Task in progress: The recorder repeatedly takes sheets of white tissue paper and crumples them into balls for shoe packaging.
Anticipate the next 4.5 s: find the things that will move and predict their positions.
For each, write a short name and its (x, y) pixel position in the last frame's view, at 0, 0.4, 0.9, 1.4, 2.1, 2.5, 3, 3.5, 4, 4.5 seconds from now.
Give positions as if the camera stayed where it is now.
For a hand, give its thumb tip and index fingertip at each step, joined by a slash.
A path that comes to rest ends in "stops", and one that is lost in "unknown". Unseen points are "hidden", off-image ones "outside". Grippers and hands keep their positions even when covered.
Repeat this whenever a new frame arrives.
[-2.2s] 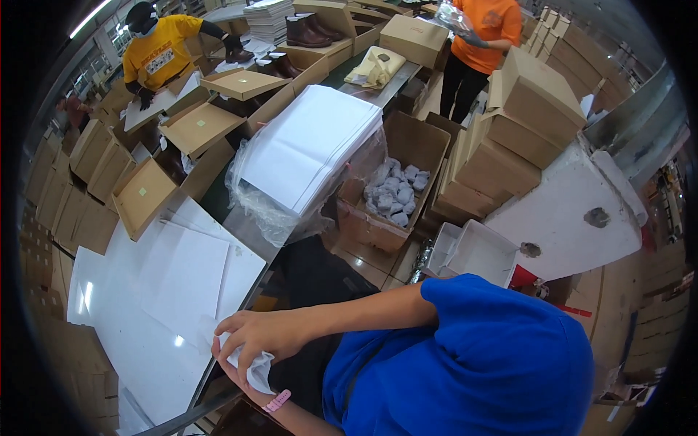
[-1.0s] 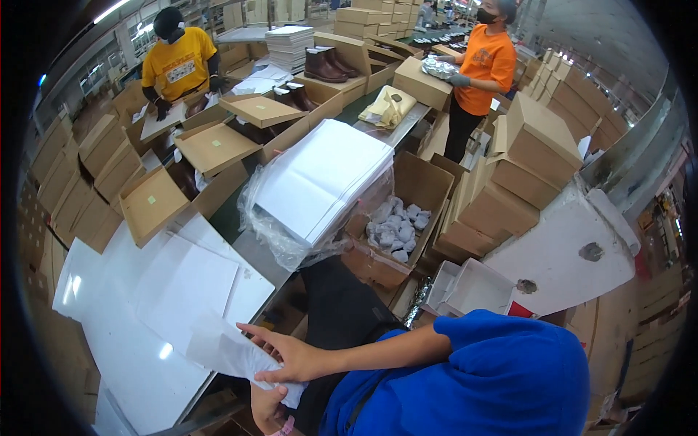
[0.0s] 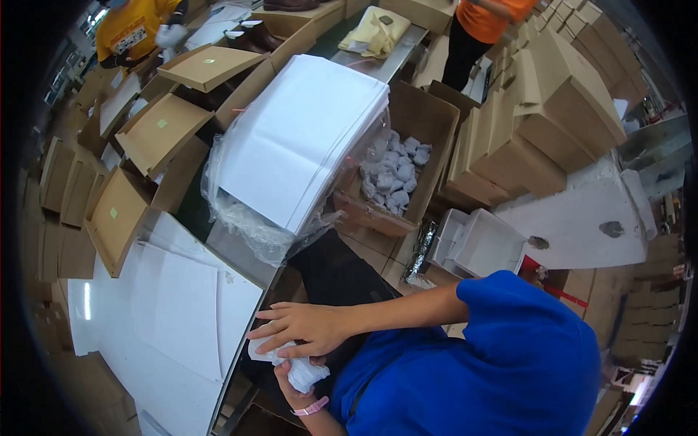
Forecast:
white tissue paper wad: (290, 361) (287, 339) (286, 311) (271, 321) (279, 346) (286, 341) (289, 339) (278, 329) (272, 333) (264, 344)
left hand: (282, 366)/(285, 336) (244, 344)/(268, 310) (279, 310)/(289, 291) (274, 331)/(252, 321) (282, 359)/(259, 332) (278, 363)/(260, 330) (286, 347)/(263, 324) (285, 333)/(261, 322) (286, 327)/(250, 320) (295, 334)/(241, 324)
right hand: (283, 357)/(264, 354) (288, 338)/(261, 333) (292, 291)/(272, 260) (280, 319)/(273, 303) (302, 352)/(257, 315) (306, 335)/(257, 307) (297, 341)/(276, 322) (286, 328)/(265, 314) (278, 339)/(252, 316) (307, 354)/(248, 323)

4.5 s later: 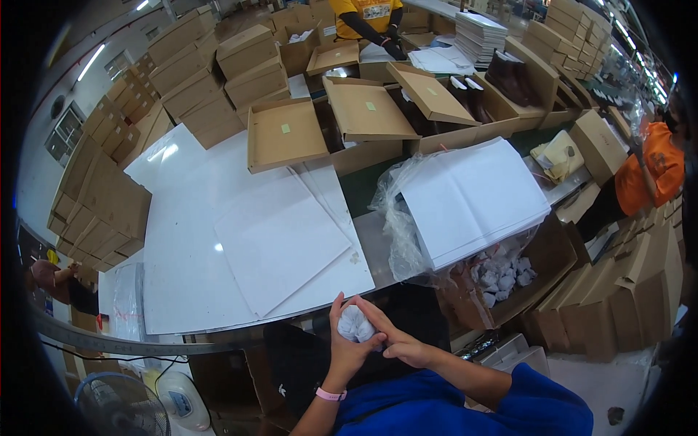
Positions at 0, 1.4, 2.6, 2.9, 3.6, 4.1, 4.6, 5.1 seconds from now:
bunch of white tissue sheets: (474, 198) (474, 198) (452, 236) (399, 282) (323, 281) (318, 266) (322, 284) (321, 286)
left hand: (385, 334)/(343, 296) (325, 328)/(326, 315) (357, 310)/(362, 298) (341, 313)/(336, 299) (298, 329)/(289, 315) (298, 333)/(289, 324) (308, 334)/(296, 322) (299, 340)/(288, 329)
right hand: (385, 354)/(360, 300) outside (398, 288)/(399, 284) (428, 266)/(427, 255) (406, 271)/(407, 265) (438, 247)/(440, 229) (444, 238)/(445, 225) (441, 223)/(443, 206)

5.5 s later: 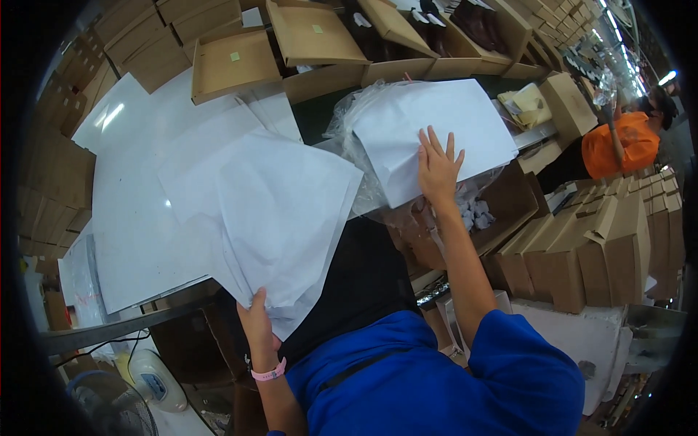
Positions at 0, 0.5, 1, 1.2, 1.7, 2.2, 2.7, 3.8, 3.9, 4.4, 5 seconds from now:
bunch of white tissue sheets: (284, 223) (286, 223) (274, 210) (278, 229) (270, 251) (274, 246) (328, 233) (269, 217) (248, 181) (213, 180) (211, 169)
white tissue paper sheet: (215, 187) (215, 187) (215, 187) (215, 187) (215, 187) (215, 187) (215, 187) (215, 187) (215, 187) (191, 205) (176, 197)
left hand: (260, 288)/(248, 277) (273, 286)/(250, 270) (247, 288)/(255, 268) (254, 289)/(242, 278) (268, 313)/(255, 281) (272, 293)/(241, 272) (299, 309)/(275, 260) (239, 257)/(257, 239) (217, 243)/(224, 228) (232, 236)/(228, 230) (219, 218)/(203, 205)
right hand: (417, 150)/(416, 134) (399, 153)/(398, 125) (288, 311)/(263, 283) (299, 303)/(277, 251) (302, 282)/(289, 264) (303, 288)/(297, 236) (310, 275)/(305, 252) (287, 272)/(259, 252) (269, 233)/(242, 214) (236, 205)/(217, 197) (236, 200)/(222, 191)

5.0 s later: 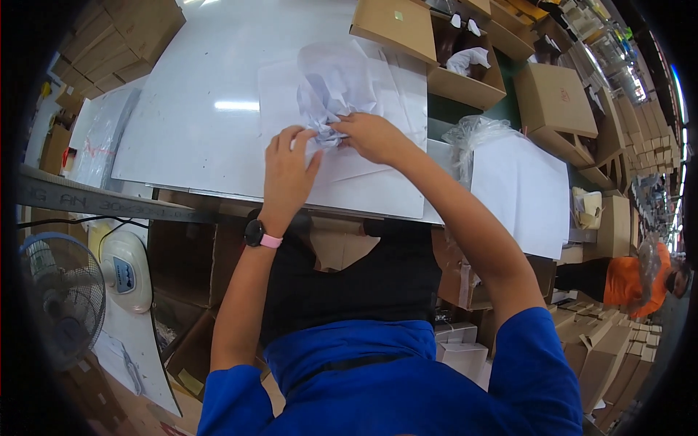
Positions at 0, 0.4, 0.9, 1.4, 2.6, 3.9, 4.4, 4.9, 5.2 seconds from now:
bunch of white tissue sheets: (336, 100) (326, 95) (343, 125) (337, 103) (331, 124) hidden hidden hidden hidden
white tissue paper sheet: (284, 104) (287, 107) (302, 109) (298, 131) (305, 123) (344, 106) (336, 96) (334, 94) (325, 115)
left hand: (318, 153)/(310, 130) (326, 143)/(319, 120) (325, 176)/(324, 162) (342, 173)/(347, 139) (331, 159)/(329, 144) (334, 116)/(338, 106) (327, 105)/(329, 92) (314, 97)/(320, 85) (302, 135)/(294, 130)
right hand: (339, 144)/(327, 127) (332, 131)/(326, 125) (344, 170)/(341, 153) (342, 144)/(345, 140) (336, 137)/(340, 129) (346, 119)/(347, 121) (337, 115)/(337, 108) (326, 107)/(329, 90) (314, 135)/(326, 112)

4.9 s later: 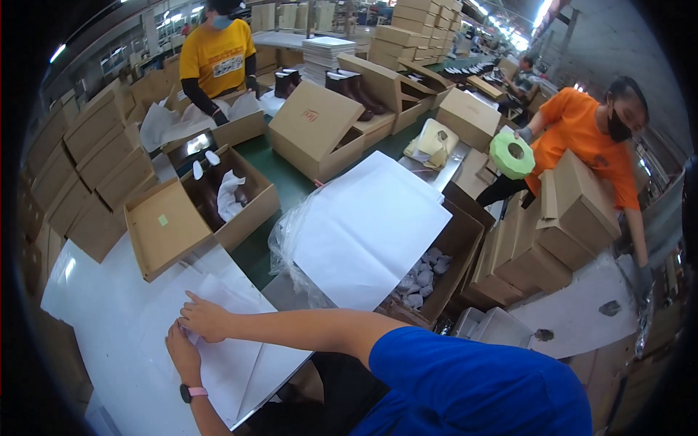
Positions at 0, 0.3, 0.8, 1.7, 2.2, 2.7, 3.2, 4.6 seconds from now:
white tissue paper sheet: (196, 311) (205, 331) (268, 387) (284, 324) (318, 327) (321, 318) (341, 332) (391, 321)
silver foil bag: (643, 300) (643, 300) (643, 300) (643, 300) (643, 300) (643, 300) (660, 306) (596, 381)
left hand: (188, 325)/(184, 312) (205, 361)/(200, 357) (270, 379)/(270, 361) (282, 309)/(293, 315) (319, 304)/(325, 308) (318, 298)/(327, 304) (342, 318)/(341, 315) (393, 299)/(383, 293)
right hand: (201, 324)/(190, 311) (213, 350)/(203, 328) (286, 402)/(274, 382) (545, 410)/(551, 407) (542, 401)/(553, 398) (596, 338)/(590, 335) (627, 295)/(629, 287) (556, 403)/(556, 408)

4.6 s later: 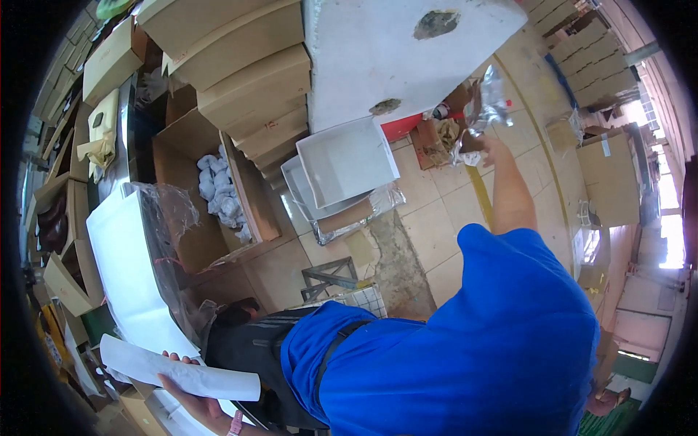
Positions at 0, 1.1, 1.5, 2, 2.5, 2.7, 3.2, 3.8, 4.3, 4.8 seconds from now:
white tissue paper sheet: (180, 374) outside outside outside outside outside outside outside (257, 429) outside
left hand: (153, 386)/(156, 365) outside outside/(246, 432) outside/(254, 421) outside/(248, 420) outside/(243, 429) outside outside (255, 428)/(243, 428) outside
right hand: (463, 144)/(472, 145) outside outside outside outside outside/(210, 427) (259, 435)/(242, 425) outside (258, 430)/(239, 425) (265, 435)/(245, 435)

